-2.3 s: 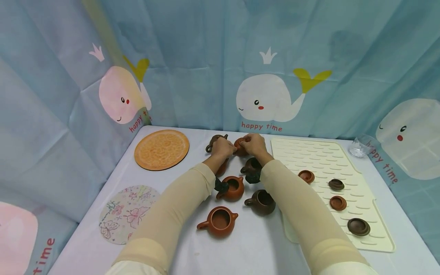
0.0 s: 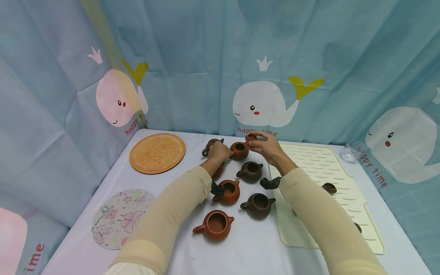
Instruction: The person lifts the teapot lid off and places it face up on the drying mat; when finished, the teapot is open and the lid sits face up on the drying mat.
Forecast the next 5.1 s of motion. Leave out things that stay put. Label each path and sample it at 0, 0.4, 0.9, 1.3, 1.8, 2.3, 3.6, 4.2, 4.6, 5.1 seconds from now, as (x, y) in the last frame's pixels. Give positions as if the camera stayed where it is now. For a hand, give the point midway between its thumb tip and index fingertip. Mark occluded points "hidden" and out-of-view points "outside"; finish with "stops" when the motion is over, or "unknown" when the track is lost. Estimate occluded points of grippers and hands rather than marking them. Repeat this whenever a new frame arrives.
red-brown clay teapot lid: (251, 138) (260, 138) (276, 142) (288, 145) (303, 152) (313, 159) (319, 171) stops
left hand: (227, 153) (227, 153) (227, 153) (227, 153) (227, 153) (227, 153) (227, 153) (227, 153) (229, 145) (218, 133)
right hand: (246, 137) (255, 137) (271, 142) (283, 145) (297, 151) (309, 158) (317, 173) (317, 170) (317, 162) (319, 152)

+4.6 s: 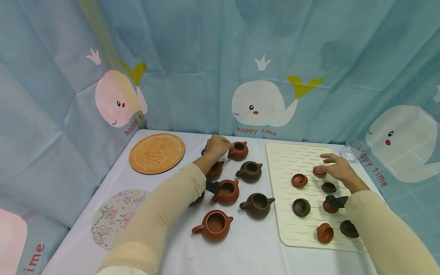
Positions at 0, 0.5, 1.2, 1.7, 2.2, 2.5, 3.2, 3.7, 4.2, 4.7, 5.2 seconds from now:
left hand: (227, 145) (216, 133) (202, 142) (201, 149) stops
right hand: (316, 161) (318, 152) (297, 142) (271, 135) (245, 132) (232, 134) (211, 138) (210, 139) (208, 140) (208, 140) (213, 140)

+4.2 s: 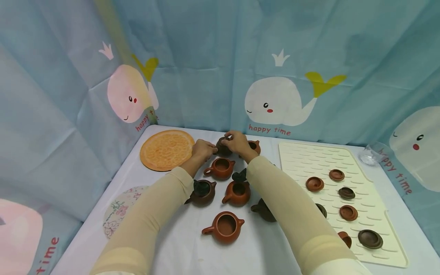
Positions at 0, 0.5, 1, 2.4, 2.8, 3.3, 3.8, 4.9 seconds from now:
dark brown clay teapot lid: (224, 141) (223, 142) (226, 139) (234, 134) (239, 136) (254, 139) (274, 142) (301, 152)
right hand: (219, 139) (220, 139) (225, 138) (229, 133) (232, 136) (248, 139) (267, 143) (295, 152)

